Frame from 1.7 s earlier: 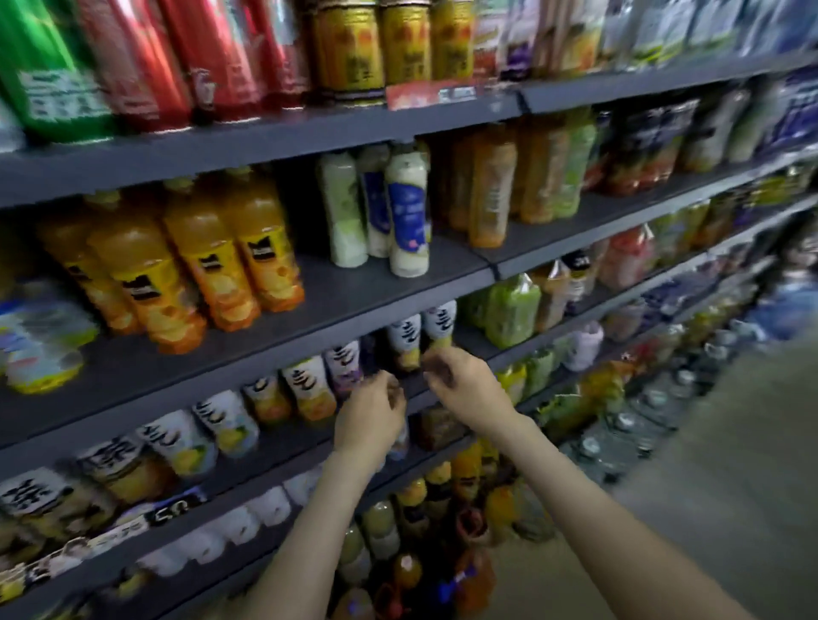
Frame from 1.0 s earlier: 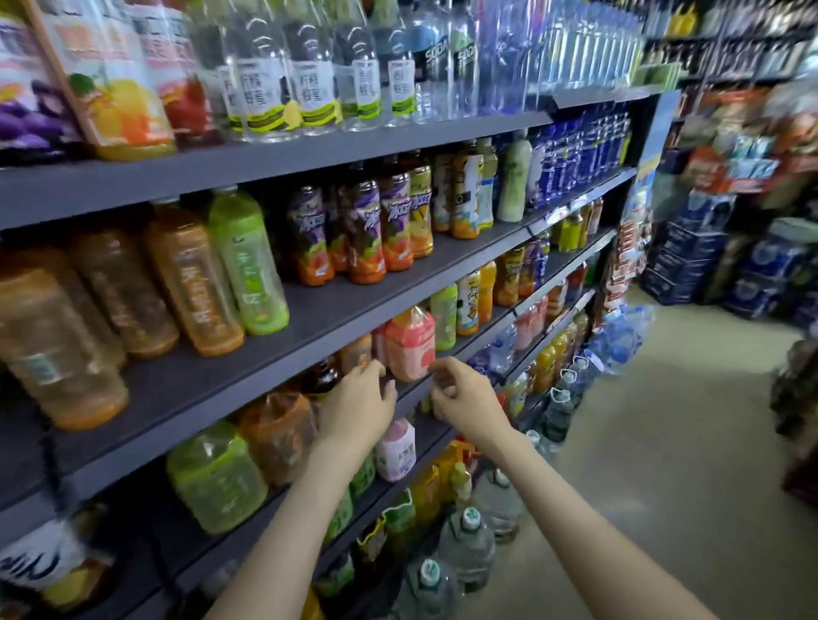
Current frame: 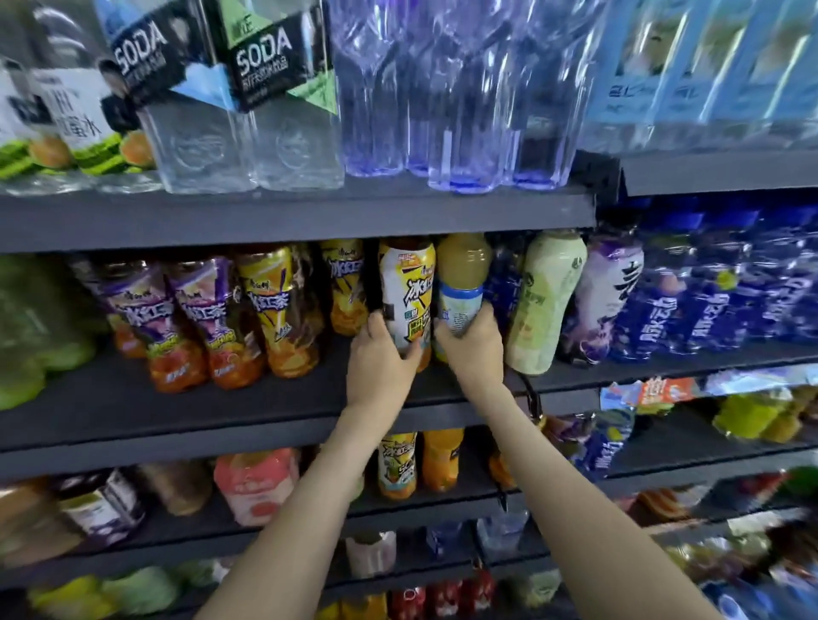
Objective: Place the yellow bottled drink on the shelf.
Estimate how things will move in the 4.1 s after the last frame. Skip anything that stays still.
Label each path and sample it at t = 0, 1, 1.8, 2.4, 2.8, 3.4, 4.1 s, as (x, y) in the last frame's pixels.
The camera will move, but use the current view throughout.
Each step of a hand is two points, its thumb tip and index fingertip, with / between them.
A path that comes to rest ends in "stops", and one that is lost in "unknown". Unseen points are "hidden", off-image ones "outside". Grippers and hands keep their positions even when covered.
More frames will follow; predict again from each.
yellow drink bottle with blue and white label: (461, 291) (341, 450) outside outside outside outside outside
left hand: (418, 335)/(379, 315) (363, 457)/(352, 419) outside outside outside outside outside
right hand: (436, 323)/(468, 309) (339, 499)/(325, 459) outside outside outside outside outside

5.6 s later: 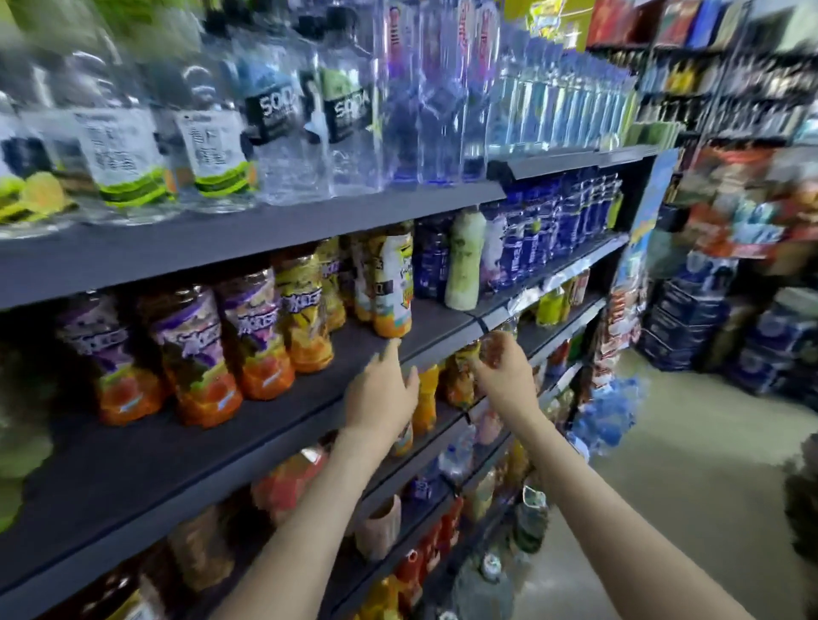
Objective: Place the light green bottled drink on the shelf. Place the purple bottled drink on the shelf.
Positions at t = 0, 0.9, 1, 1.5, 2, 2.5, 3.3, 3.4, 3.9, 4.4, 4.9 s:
light green milk tea bottle: (465, 260) (495, 258) (497, 272) (369, 476) hidden hidden hidden hidden hidden hidden hidden
left hand: (413, 360)/(398, 331) (470, 313)/(452, 282) (474, 324)/(452, 292) (333, 542)/(291, 489) unknown
right hand: (469, 351)/(484, 331) (473, 293)/(472, 284) (474, 309)/(470, 297) (337, 542)/(341, 490) unknown

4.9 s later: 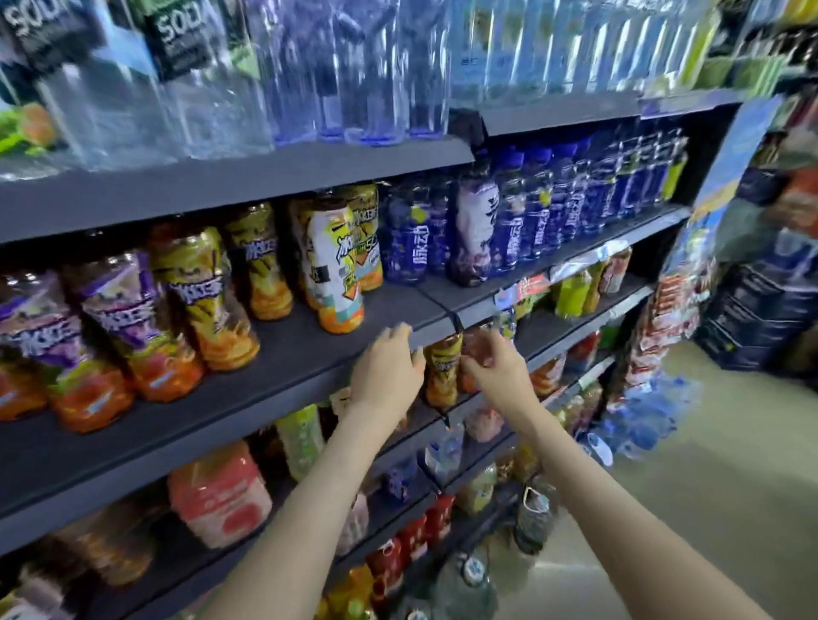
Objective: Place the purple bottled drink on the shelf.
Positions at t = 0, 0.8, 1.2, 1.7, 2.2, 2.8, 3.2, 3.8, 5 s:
purple and white drink bottle with black cap: (476, 224) (461, 218) (482, 257) (318, 407) outside hidden hidden hidden outside
left hand: (417, 341)/(408, 326) (491, 243)/(462, 235) (494, 287)/(462, 260) (241, 554)/(219, 505) unknown
right hand: (463, 355)/(471, 330) (485, 266)/(484, 241) (485, 290)/(486, 260) (296, 479)/(305, 432) outside unknown

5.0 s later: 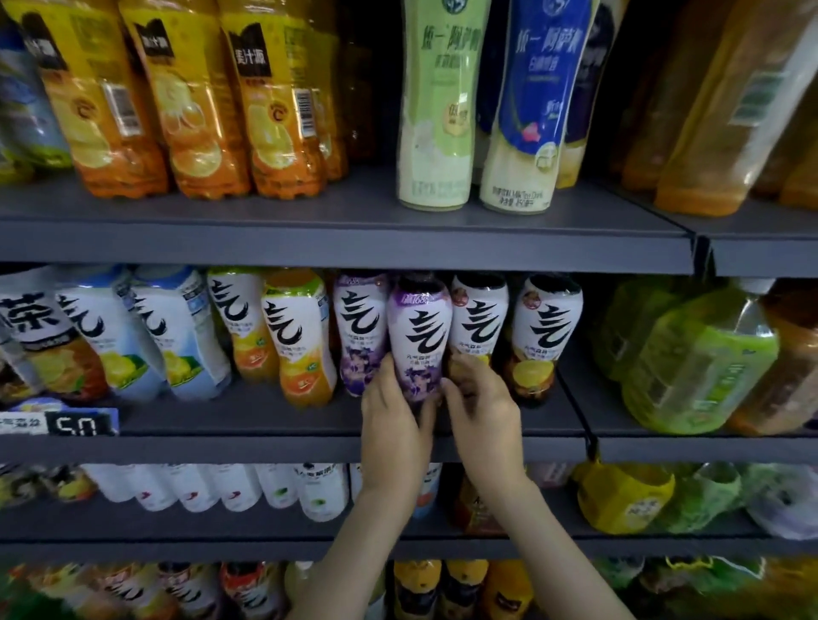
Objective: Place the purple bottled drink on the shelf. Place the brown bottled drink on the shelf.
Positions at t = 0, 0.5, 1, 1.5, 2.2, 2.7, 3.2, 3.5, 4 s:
purple and white drink bottle with black cap: (419, 335) (430, 321) (428, 341) stops
left hand: (431, 394)/(388, 351) (452, 380)/(406, 354) (382, 408)/(350, 378) (227, 439)/(211, 405) (192, 469)/(206, 439) (460, 546)/(460, 509) outside outside outside
right hand: (444, 382)/(450, 356) (523, 368)/(563, 341) (446, 418)/(471, 384) (276, 395)/(324, 364) (249, 479)/(274, 456) (470, 570)/(467, 533) outside outside outside

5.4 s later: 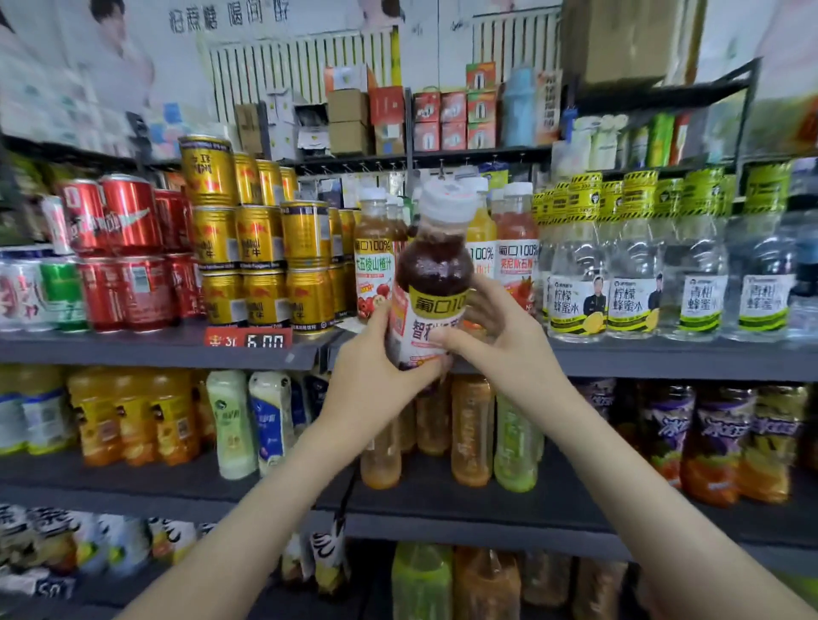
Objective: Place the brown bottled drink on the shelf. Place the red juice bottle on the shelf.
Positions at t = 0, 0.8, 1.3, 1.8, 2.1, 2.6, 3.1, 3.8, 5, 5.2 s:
dark brown grape juice bottle: (431, 284) (420, 264) stops
left hand: (452, 357)/(418, 299) (424, 312)/(395, 277) (473, 553)/(475, 524) outside outside outside outside outside outside outside
right hand: (429, 334)/(449, 274) (461, 328)/(468, 293) (477, 571)/(470, 538) outside outside outside outside outside outside outside

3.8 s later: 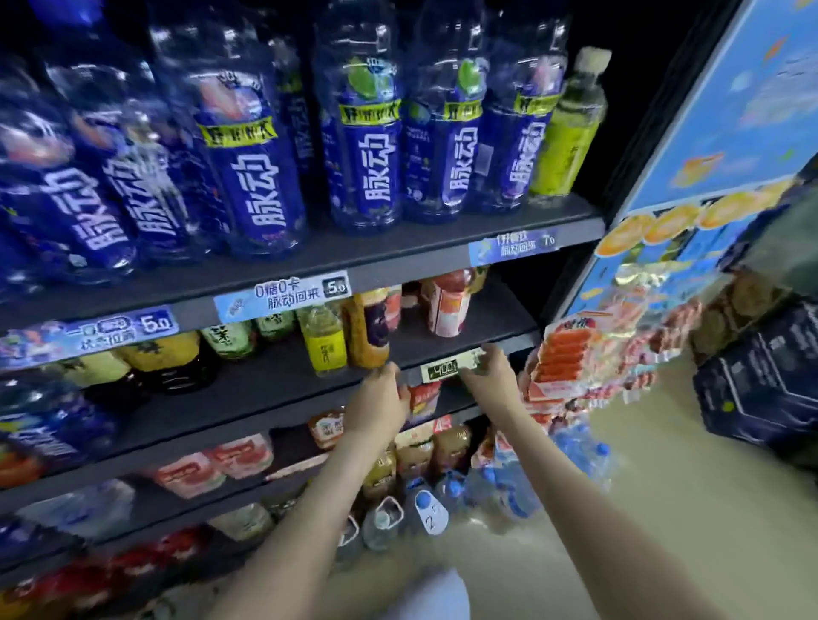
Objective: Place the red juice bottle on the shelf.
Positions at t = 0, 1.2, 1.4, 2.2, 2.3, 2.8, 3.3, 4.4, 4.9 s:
red juice bottle with white cap: (449, 302) (278, 463) outside hidden hidden hidden hidden hidden hidden
left hand: (402, 380)/(397, 376) (336, 543)/(261, 531) outside unknown
right hand: (462, 372)/(478, 350) outside/(279, 473) outside unknown

